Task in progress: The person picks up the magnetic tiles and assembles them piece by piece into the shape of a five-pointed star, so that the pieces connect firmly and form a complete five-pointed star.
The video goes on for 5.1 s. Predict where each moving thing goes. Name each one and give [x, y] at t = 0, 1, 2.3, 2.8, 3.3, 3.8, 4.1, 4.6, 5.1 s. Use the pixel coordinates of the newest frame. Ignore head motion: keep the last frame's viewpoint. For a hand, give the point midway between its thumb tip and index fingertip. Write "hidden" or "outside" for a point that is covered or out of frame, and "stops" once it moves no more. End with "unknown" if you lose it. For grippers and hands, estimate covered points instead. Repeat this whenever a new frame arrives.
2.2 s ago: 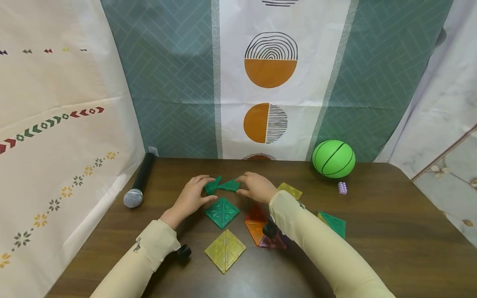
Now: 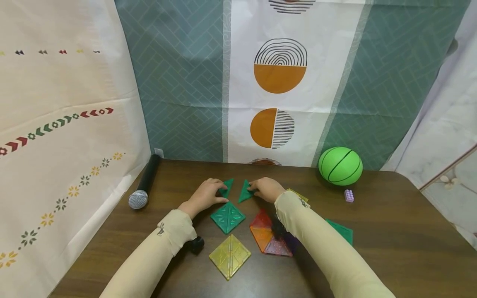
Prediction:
green triangular magnetic tile: [227, 186] [238, 190] stops
multicolored five-triangle tile assembly: [271, 236] [271, 236] [271, 236] [271, 236] [271, 236] [271, 236] [271, 236] [286, 236] [289, 236]
left hand: [226, 196] [236, 198] [249, 186] [260, 198] [264, 220] [264, 232] [266, 238] stops
right hand: [249, 193] [249, 193] [254, 186] [268, 194] [285, 208] [293, 223] [293, 230] [289, 232] [288, 232]

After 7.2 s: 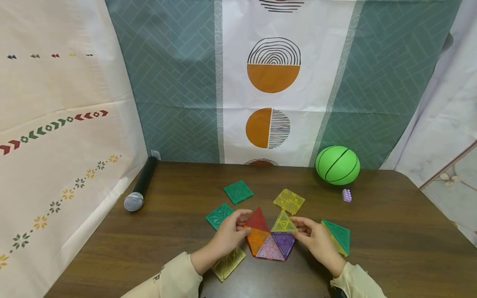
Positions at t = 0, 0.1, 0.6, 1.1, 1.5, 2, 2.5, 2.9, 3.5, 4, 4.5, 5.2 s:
left hand: [250, 222] [249, 222] [248, 218] [247, 217] [248, 217] [248, 216] [249, 217] [251, 219] [258, 224] [265, 230] [266, 229] [266, 224]

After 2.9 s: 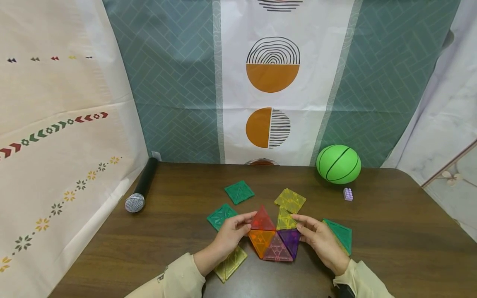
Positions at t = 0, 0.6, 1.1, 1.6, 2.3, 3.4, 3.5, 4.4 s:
left hand: [252, 219] [258, 224] [266, 229] [266, 229] [267, 224] [265, 221] [264, 220] [240, 191]
right hand: [292, 220] [287, 223] [286, 224] [282, 225] [283, 223] [281, 222] [280, 221] [264, 187]

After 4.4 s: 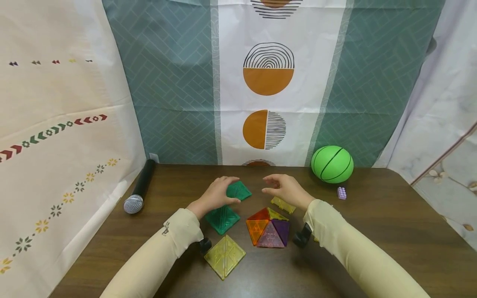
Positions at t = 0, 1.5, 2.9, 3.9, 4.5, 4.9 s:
green triangular magnetic tile: [235, 190] [232, 189] [246, 199] [254, 211] [258, 215] [258, 215]
green triangular magnetic tile: [243, 191] [241, 187] [255, 194] [260, 205] [267, 209] [267, 209]
left hand: [237, 191] [234, 189] [239, 192] [244, 201] [243, 196] [252, 186]
right hand: [261, 186] [244, 186] [255, 187] [257, 199] [258, 198] [266, 187]

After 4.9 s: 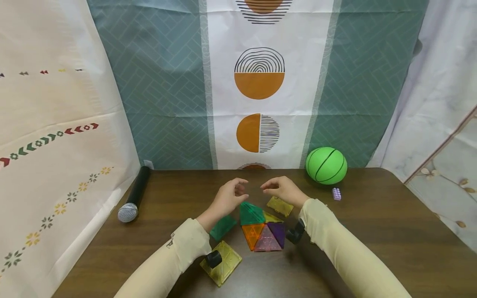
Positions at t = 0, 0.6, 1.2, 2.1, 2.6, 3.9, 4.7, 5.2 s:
left hand: [247, 190] [269, 195] [276, 201] [274, 192] [272, 189] [274, 199] [275, 201] [275, 195]
right hand: [261, 191] [279, 187] [291, 201] [292, 199] [292, 197] [287, 215] [283, 219] [289, 215]

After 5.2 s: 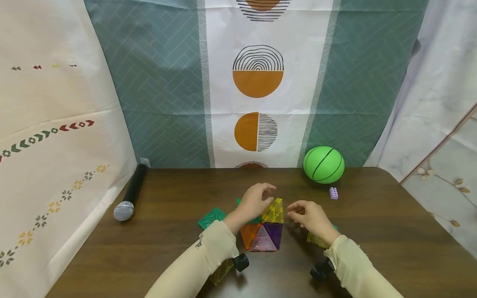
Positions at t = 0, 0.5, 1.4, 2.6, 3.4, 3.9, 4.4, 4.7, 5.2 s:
green and yellow magnetic square: [319, 238] [319, 238] [321, 234] [321, 238] [311, 232] [304, 231] [299, 233] [297, 236] [295, 239]
left hand: [273, 194] [288, 207] [311, 240] [308, 238] [297, 231] [288, 226] [286, 230] [284, 233] [281, 238]
right hand: [287, 214] [299, 210] [323, 223] [327, 231] [322, 224] [315, 221] [304, 222] [299, 223] [291, 226]

